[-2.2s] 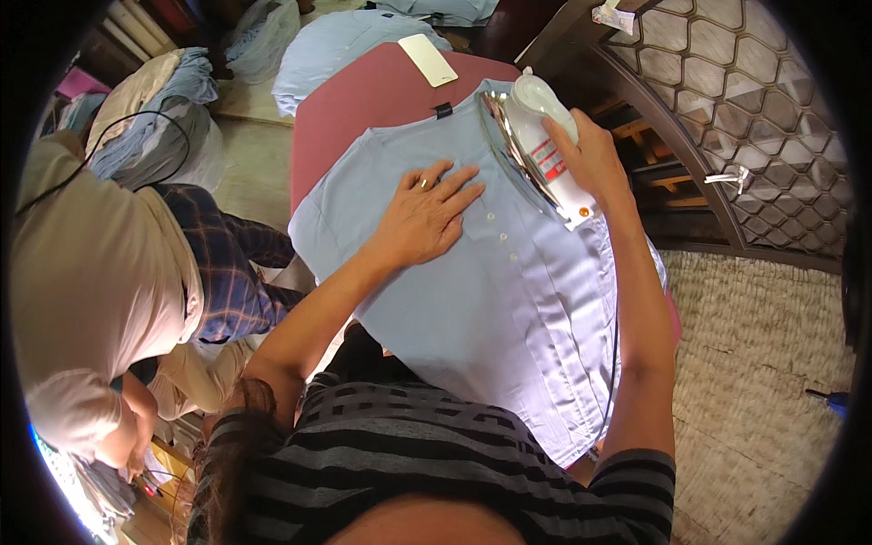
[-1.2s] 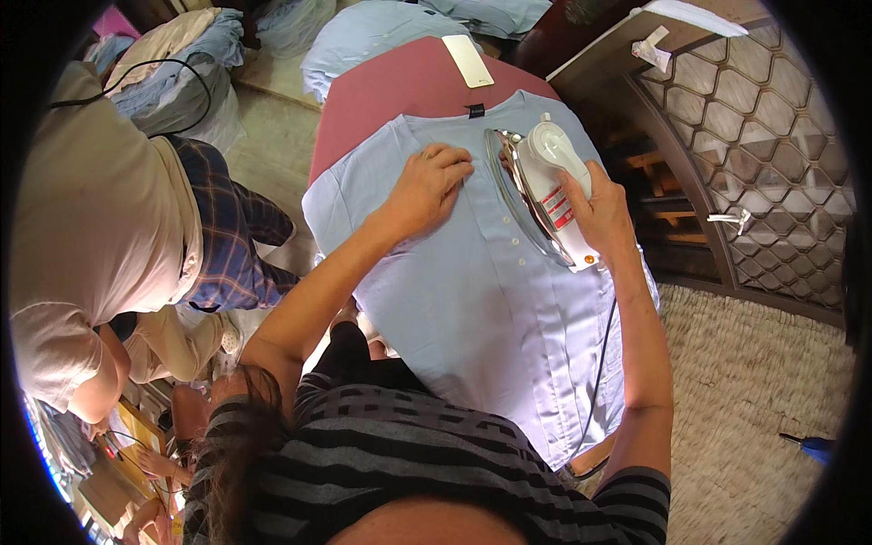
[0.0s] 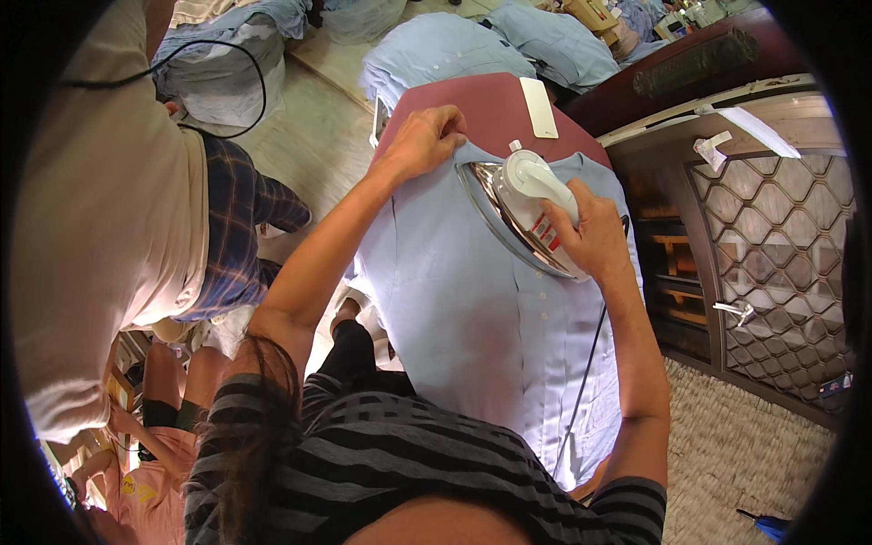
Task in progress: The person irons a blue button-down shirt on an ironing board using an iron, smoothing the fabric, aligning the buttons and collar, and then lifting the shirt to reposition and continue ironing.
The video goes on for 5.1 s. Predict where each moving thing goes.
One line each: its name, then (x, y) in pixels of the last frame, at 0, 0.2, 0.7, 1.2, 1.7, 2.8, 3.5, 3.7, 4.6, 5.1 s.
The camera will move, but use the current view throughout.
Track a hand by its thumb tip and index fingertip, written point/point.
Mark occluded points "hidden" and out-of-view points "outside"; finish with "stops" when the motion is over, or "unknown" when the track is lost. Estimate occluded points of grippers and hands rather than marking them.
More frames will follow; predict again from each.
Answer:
white electric iron: (526, 214) (521, 199) (500, 158) (470, 152) (457, 157) (486, 243) (475, 241) (476, 203) (622, 269) (567, 202)
light blue button shirt: (501, 302) (504, 295) (505, 292) (504, 295) (512, 290) (534, 289) (532, 291) (534, 295) (504, 306) (504, 306)
left hand: (461, 141)/(460, 131) (456, 135)/(452, 126) (426, 154)/(412, 153) (407, 149)/(404, 143) (407, 149)/(401, 145) (392, 167)/(388, 163) (454, 149)/(449, 144) (436, 134)/(435, 133) (528, 329)/(544, 310) (537, 335)/(549, 323)
right hand: (544, 204)/(565, 206) (537, 184)/(558, 191) (509, 138)/(532, 153) (473, 122)/(496, 140) (463, 133)/(486, 150) (496, 240)/(509, 243) (485, 252)/(501, 243) (485, 202)/(500, 203) (644, 277)/(636, 284) (573, 187)/(582, 190)

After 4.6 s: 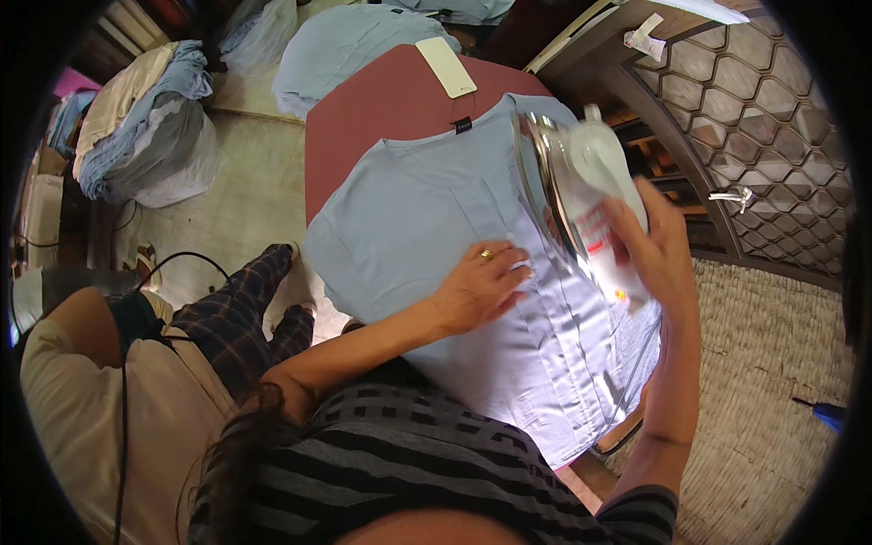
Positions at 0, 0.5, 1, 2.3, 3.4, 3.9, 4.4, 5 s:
white electric iron: (582, 202) (502, 152) (509, 145) (531, 168) (538, 186) (549, 199) (501, 185) (471, 186)
left hand: (516, 290)/(525, 266) (532, 290)/(540, 275) (532, 286)/(544, 263) (527, 299)/(543, 280) (528, 305)/(539, 291) (443, 212)/(452, 188) (384, 156)/(368, 142) (372, 142)/(365, 140)
right hand: (607, 203)/(605, 211) (499, 135)/(516, 132) (506, 110)/(517, 122) (526, 149)/(549, 152) (541, 171)/(564, 178) (563, 186)/(578, 188) (518, 181)/(533, 168) (479, 180)/(497, 165)

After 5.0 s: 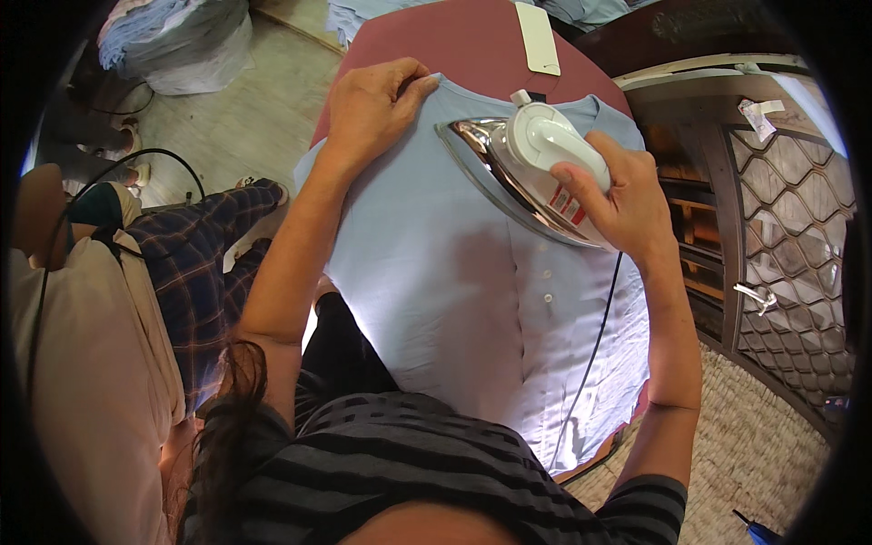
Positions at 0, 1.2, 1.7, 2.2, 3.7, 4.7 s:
white electric iron: (534, 174) (393, 161) (499, 359) (489, 429) (574, 476) (565, 490)
light blue button shirt: (493, 272) (534, 292) (534, 292) (534, 292) (505, 317) (547, 297)
left hand: (430, 81)/(421, 78) (290, 95)/(301, 97) (470, 141)/(477, 134) (494, 184)/(511, 175) (371, 340)/(369, 313) (124, 200)/(173, 26)
right hand: (552, 171)/(569, 164) (379, 128)/(420, 143) (524, 361)/(524, 360) (530, 448)/(517, 451) (603, 473)/(616, 478) (637, 276)/(664, 290)

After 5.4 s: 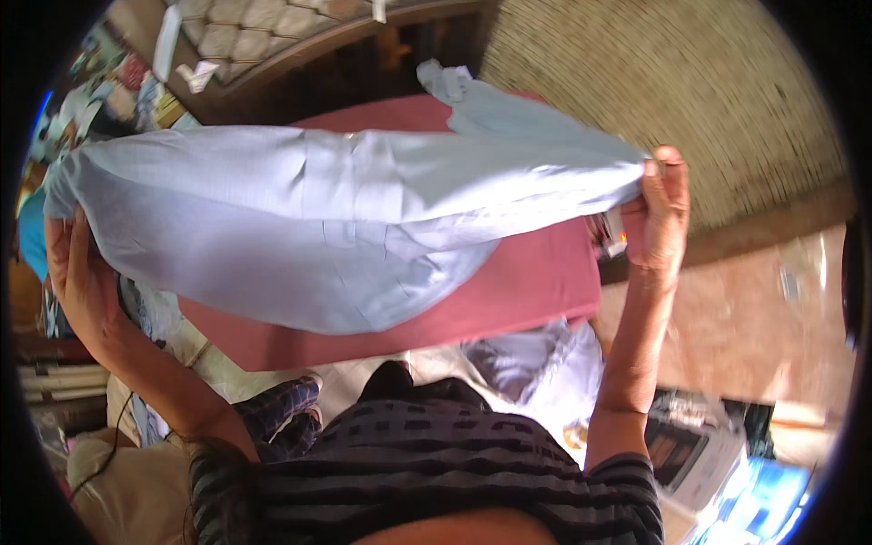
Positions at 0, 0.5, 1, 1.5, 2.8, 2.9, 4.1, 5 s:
light blue button shirt: (354, 218) (642, 403) (618, 413) (598, 427) (569, 354) (561, 355) (547, 361) (543, 361)
left hand: (80, 215)/(73, 185) (414, 141)/(436, 114) (574, 328)/(582, 327) (510, 399)/(526, 389) (463, 350)/(482, 338) (457, 351)/(474, 341) (525, 413)/(536, 398) (511, 427)/(527, 406)
right hand: (648, 164)/(653, 153) (756, 450)/(782, 436) (702, 509)/(720, 503) (690, 496)/(703, 483) (629, 445)/(634, 438) (619, 444)/(623, 437) (571, 347)/(575, 339) (563, 333)/(566, 332)

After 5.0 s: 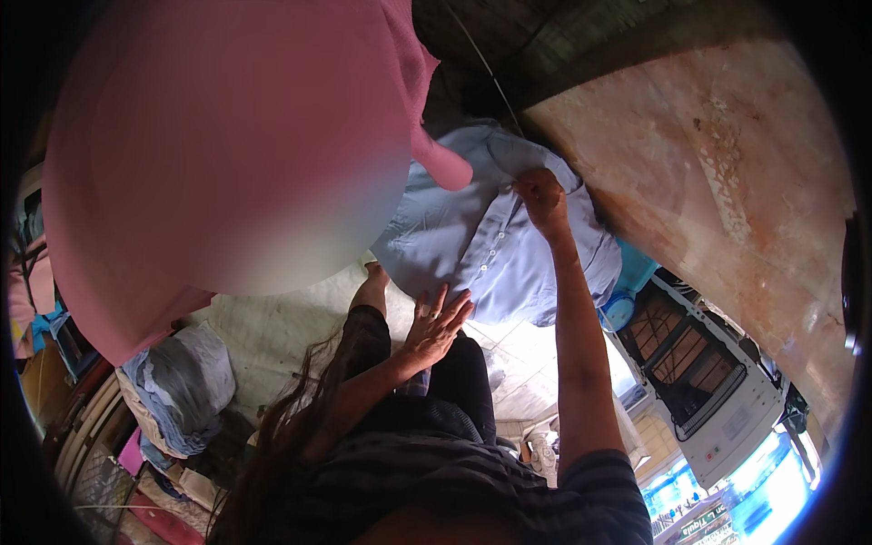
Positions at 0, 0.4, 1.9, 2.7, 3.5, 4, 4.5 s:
light blue button shirt: (488, 232) (456, 259) stops
light blue button shirt: hidden hidden (73, 299) (71, 300) hidden (40, 308) (81, 235)
left hand: (454, 332)/(470, 303) (457, 329)/(471, 302) (108, 326)/(106, 322) (79, 292)/(78, 289) (50, 390)/(43, 386) unknown
right hand: (513, 184)/(519, 181) (521, 177)/(524, 173) (119, 202)/(117, 163) (62, 283)/(53, 263) unknown

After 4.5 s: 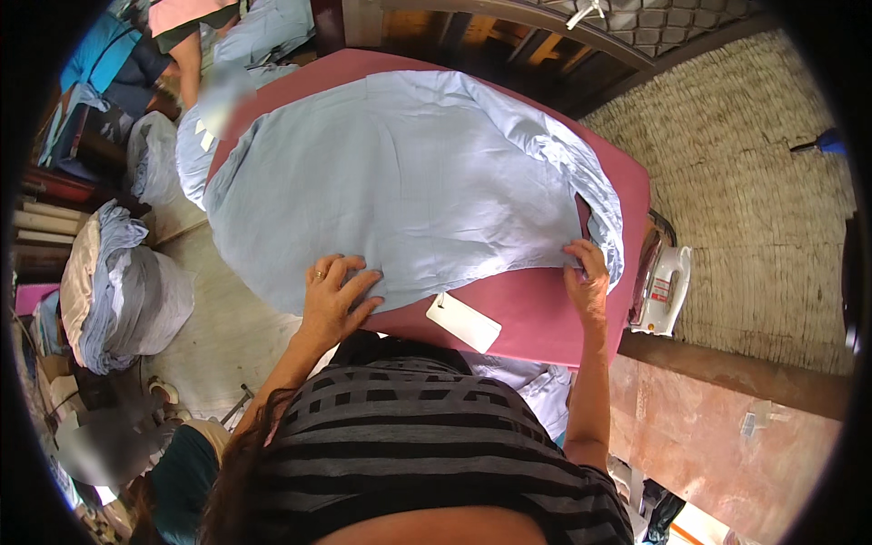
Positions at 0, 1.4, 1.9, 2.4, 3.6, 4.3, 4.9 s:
light blue button shirt: (402, 191) (267, 450) (120, 109) (122, 76) (431, 199) (407, 195) (447, 198)

